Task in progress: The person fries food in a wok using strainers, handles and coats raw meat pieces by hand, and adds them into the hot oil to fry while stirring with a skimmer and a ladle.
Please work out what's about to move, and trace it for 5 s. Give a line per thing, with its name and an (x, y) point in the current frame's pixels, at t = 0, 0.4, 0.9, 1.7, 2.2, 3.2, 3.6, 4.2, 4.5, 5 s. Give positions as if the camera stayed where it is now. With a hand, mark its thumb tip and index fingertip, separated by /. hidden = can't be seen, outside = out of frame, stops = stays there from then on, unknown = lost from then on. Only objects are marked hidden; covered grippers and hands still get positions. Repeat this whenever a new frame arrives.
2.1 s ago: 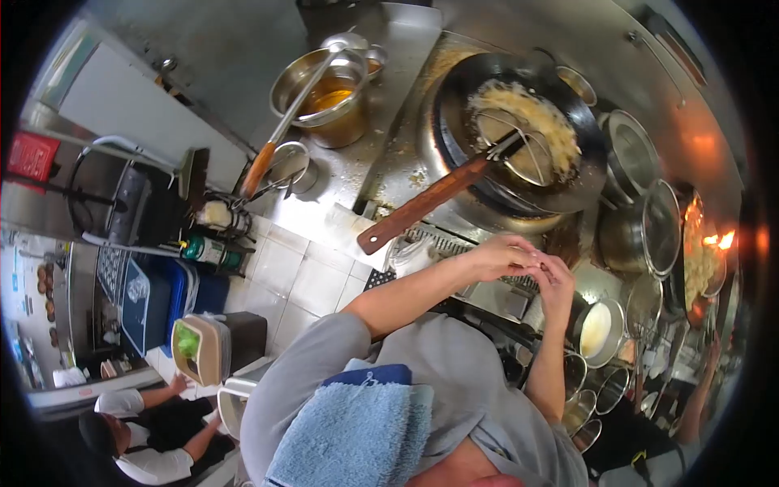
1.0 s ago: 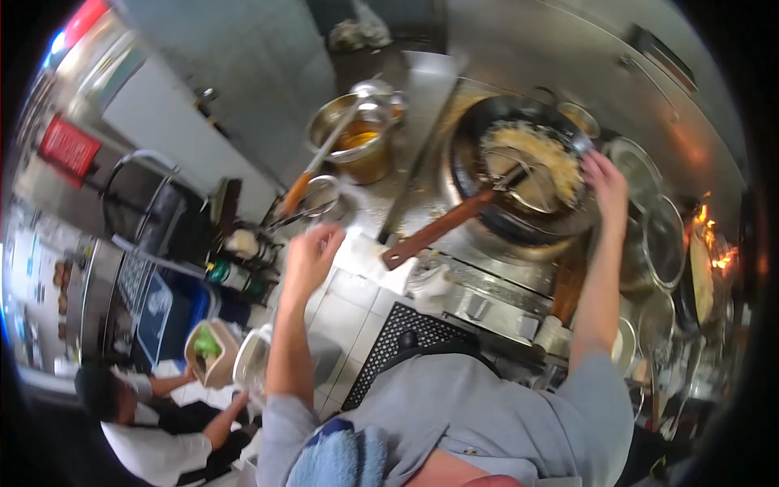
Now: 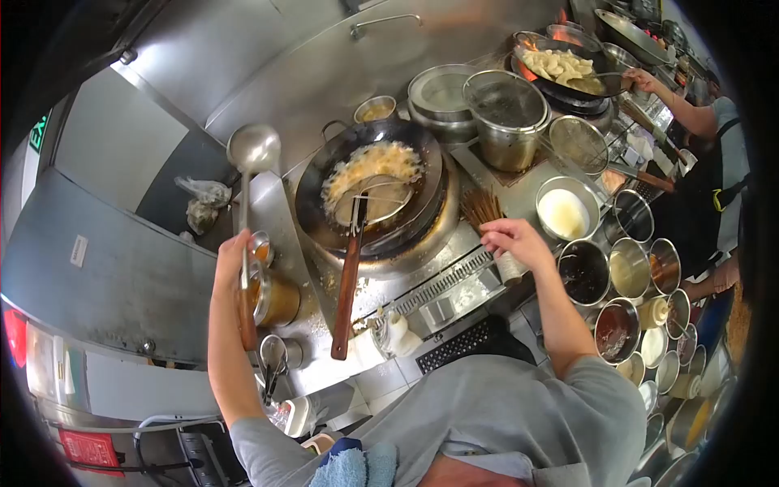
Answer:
steel ladle with wooden handle: (245, 231) (410, 115) (457, 120) (466, 190) (446, 119) (453, 153) (443, 126) (460, 168) (465, 183) (471, 174)
left hand: (249, 231)/(254, 244) (417, 111)/(415, 125) (460, 110)/(463, 115) (473, 187)/(468, 202) (452, 114)/(446, 122) (458, 144)/(458, 157) (448, 121)/(447, 127) (467, 162)/(468, 175) (472, 177)/(468, 192) (478, 166)/(476, 174)
right hand: (491, 237)/(483, 229) (485, 209)/(476, 205) (493, 200)/(483, 193) (474, 172)/(474, 173) (491, 177)/(487, 180) (465, 165)/(469, 173) (483, 177)/(482, 178) (471, 159)/(466, 157) (465, 158)/(460, 160) (462, 159)/(461, 167)

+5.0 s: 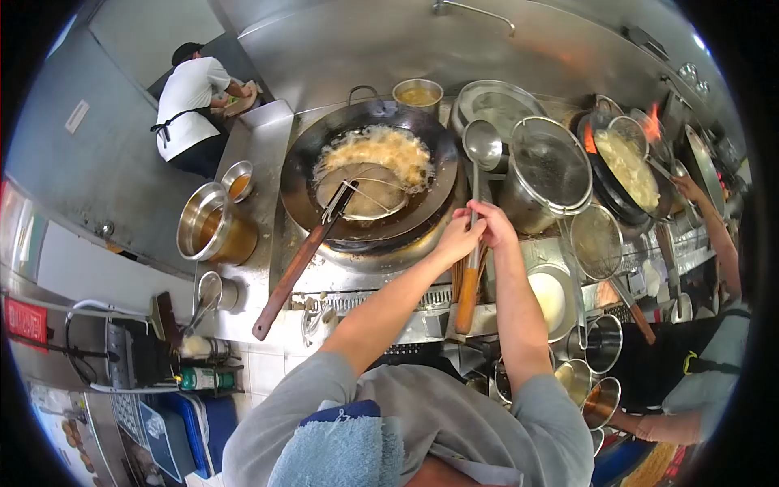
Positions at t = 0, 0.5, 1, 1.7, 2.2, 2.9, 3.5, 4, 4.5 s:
steel ladle with wooden handle: (473, 219) (487, 187) (487, 151) (487, 198) (472, 305) (497, 304) (489, 180) (495, 147) (478, 209)
left hand: (484, 220)/(479, 223) (397, 307)/(394, 306) (375, 321)/(373, 319) (412, 319)/(413, 320) (451, 241)/(457, 241) (473, 227)/(477, 234) (425, 274)/(424, 284) (425, 284)/(419, 292) (422, 290)/(424, 295)
right hand: (473, 200)/(468, 206) (479, 175)/(482, 177) (480, 142)/(479, 144) (486, 180)/(491, 190) (484, 297)/(478, 296) (496, 319)/(501, 298) (478, 179)/(487, 169) (494, 132)/(496, 139) (480, 193)/(479, 199)

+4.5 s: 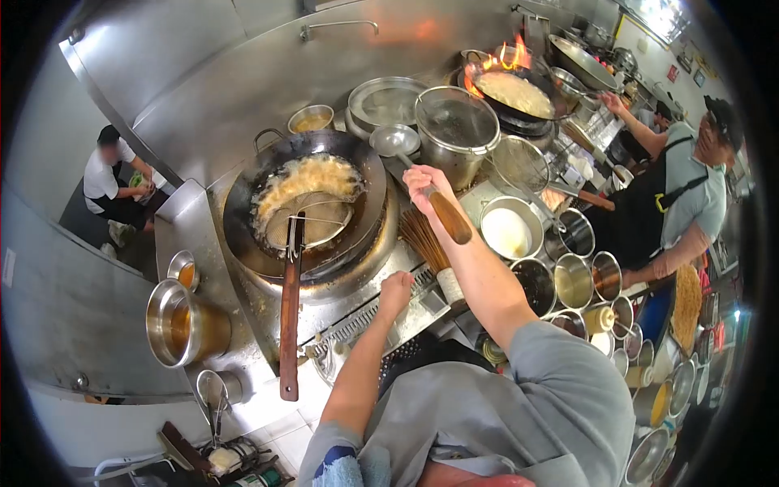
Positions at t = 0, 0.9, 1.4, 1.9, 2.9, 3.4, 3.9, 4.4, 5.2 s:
steel ladle with wooden handle: (420, 179) (470, 276) (447, 262) (365, 206) (175, 350) stops
left hand: (407, 276)/(410, 280) (412, 239)/(406, 236) (434, 293)/(427, 285) (405, 357)/(384, 334) (207, 391)/(207, 393) (539, 434)/(537, 428) (585, 432)/(585, 438) (583, 431)/(580, 436) (457, 313)/(456, 303)
right hand: (416, 165)/(417, 170) (487, 295)/(485, 265) (455, 287)/(463, 258) (359, 276)/(387, 223) (528, 402)/(529, 400) (567, 444)/(565, 445) (596, 441)/(592, 439) (588, 439)/(581, 437) (511, 471)/(517, 474)

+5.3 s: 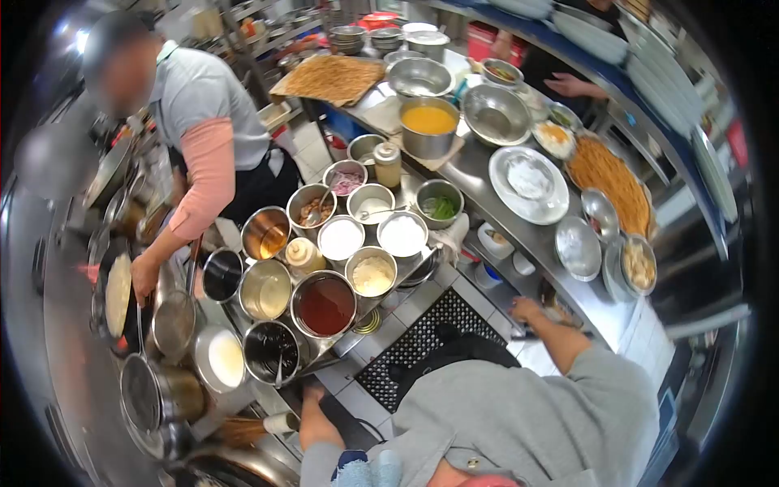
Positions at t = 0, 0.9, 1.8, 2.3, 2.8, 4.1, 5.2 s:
left hand: (323, 384)/(320, 384) (397, 387)/(391, 384) (413, 436)/(423, 436) outside outside outside outside
right hand: (507, 309)/(514, 300) (596, 270)/(590, 271) (441, 339)/(442, 339) outside outside outside (391, 435)/(394, 431)

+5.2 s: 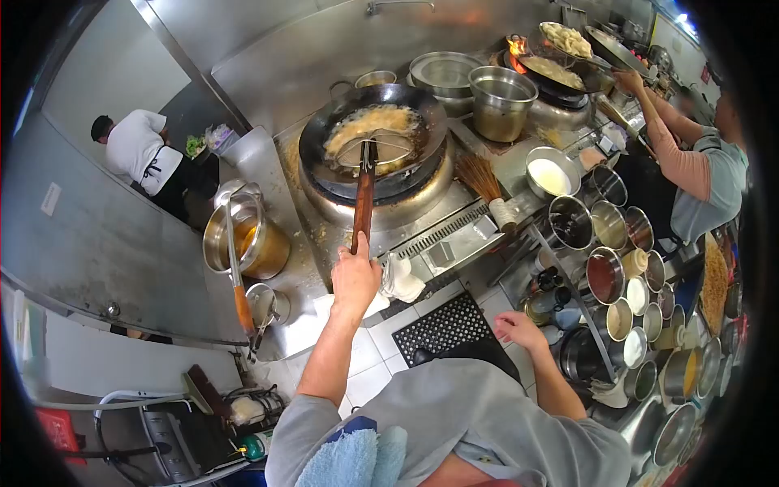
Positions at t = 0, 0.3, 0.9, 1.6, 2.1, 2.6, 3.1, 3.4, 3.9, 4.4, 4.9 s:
mesh skimmer with wooden handle: (366, 180) (363, 159) (377, 176) (364, 180) (361, 177) (357, 190) (383, 166) (378, 183) (366, 189) (367, 182) (359, 179)
left hand: (371, 262)/(359, 235) (366, 231)/(354, 206) (394, 251)/(378, 228) (372, 257)/(357, 234) (367, 255)/(353, 230) (365, 268)/(351, 242) (391, 232)/(378, 209) (375, 261)/(363, 236) (368, 270)/(356, 245) (372, 257)/(357, 235) (363, 247)/(348, 227)
right hand: (497, 321)/(495, 324) (519, 315)/(515, 317) (530, 306)/(525, 307) (499, 303)/(496, 303) (481, 314)/(481, 315) (493, 320)/(491, 320) (524, 344)/(520, 345) (530, 340)/(526, 341) (521, 330)/(517, 330) (515, 341)/(512, 342) (517, 356)/(515, 359)

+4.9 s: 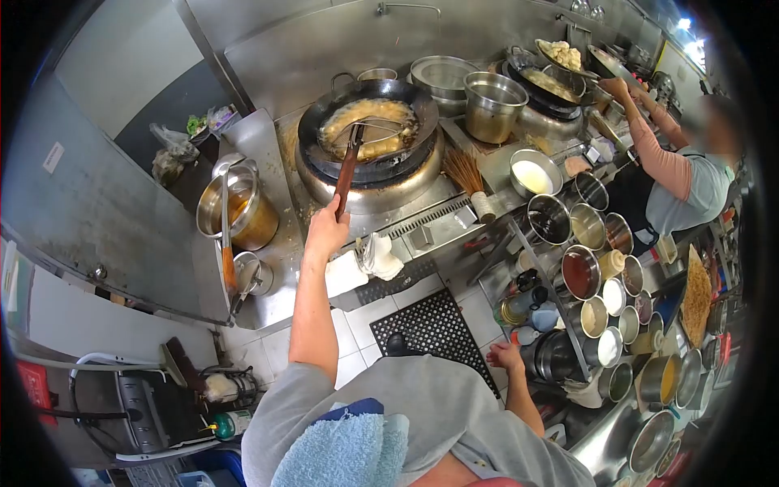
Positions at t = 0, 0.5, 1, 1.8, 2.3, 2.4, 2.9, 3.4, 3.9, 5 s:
left hand: (347, 216)/(335, 198) (363, 209)/(352, 190) (351, 230)/(345, 206) (387, 234)/(383, 210) (468, 311)/(479, 305) (477, 322)/(489, 315) (462, 321)/(467, 315) (400, 344)/(400, 348) (404, 347)/(406, 349) (395, 361)/(396, 363)
right hand: (490, 345)/(488, 349) (500, 389)/(498, 396) (500, 388)/(497, 394) (479, 389)/(476, 393) (458, 420)/(452, 420) (464, 436)/(459, 434) (557, 481)/(553, 476) (571, 461)/(571, 457) stops

